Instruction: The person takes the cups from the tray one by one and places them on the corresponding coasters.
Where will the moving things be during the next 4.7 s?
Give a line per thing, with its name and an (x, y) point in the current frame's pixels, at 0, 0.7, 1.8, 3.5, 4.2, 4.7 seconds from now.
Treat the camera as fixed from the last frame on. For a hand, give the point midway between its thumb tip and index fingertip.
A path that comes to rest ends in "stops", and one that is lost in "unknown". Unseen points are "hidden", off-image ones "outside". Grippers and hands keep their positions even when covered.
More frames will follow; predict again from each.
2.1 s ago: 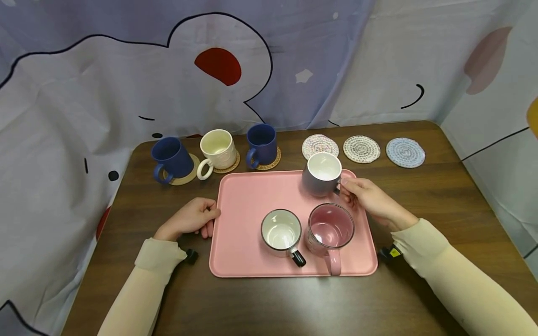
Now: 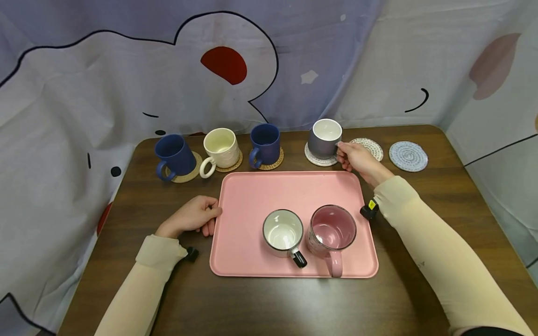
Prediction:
right hand: (335, 150) (334, 151) (357, 166) (337, 267) (328, 268) (344, 253)

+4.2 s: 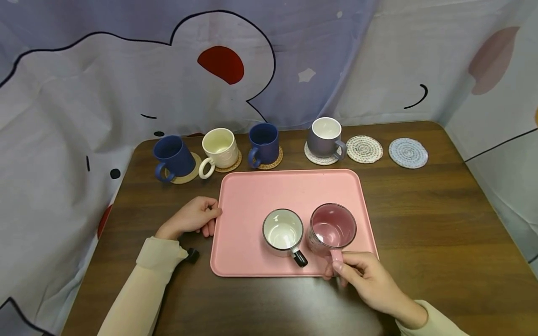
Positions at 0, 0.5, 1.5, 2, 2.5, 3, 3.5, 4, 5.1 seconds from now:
pink patterned mug: (331, 230) (332, 222) (329, 213) (328, 212) (332, 206) (352, 190) (370, 170) (376, 152) (374, 134)
right hand: (329, 267) (345, 251) (355, 232) (354, 229) (360, 221) (372, 200) (391, 179) (401, 164) (393, 141)

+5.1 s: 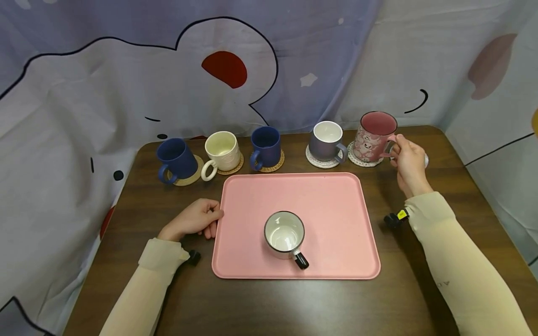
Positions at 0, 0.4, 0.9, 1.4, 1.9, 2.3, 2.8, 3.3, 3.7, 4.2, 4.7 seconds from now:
right hand: (394, 144) (394, 147) (389, 147) (389, 145) (394, 145) (405, 146) (393, 163) (356, 200) (330, 232) (313, 251) (305, 259)

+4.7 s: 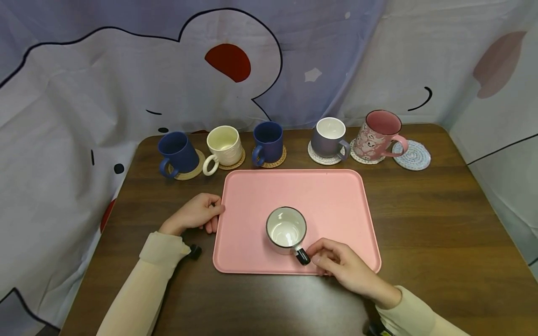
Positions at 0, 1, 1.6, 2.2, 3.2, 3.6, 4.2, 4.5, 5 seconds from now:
white mug with black rim and handle: (287, 231) (287, 230) (290, 232) (294, 231) (294, 232) (293, 233) (292, 232) (293, 233) (300, 225)
right hand: (306, 255) (297, 264) (308, 255) (316, 244) (315, 244) (316, 243) (314, 242) (314, 242) (319, 236)

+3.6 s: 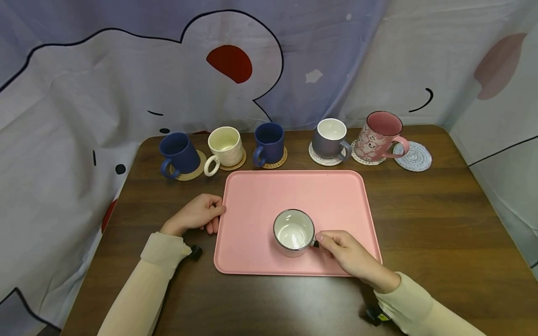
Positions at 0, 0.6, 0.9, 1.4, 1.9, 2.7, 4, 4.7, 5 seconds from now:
white mug with black rim and handle: (294, 233) (293, 233) (293, 234) (301, 226) (324, 211) (379, 191) (438, 156) (428, 144) (424, 146)
right hand: (317, 244) (315, 242) (315, 243) (320, 236) (342, 221) (394, 205) (453, 171) (440, 156) (437, 155)

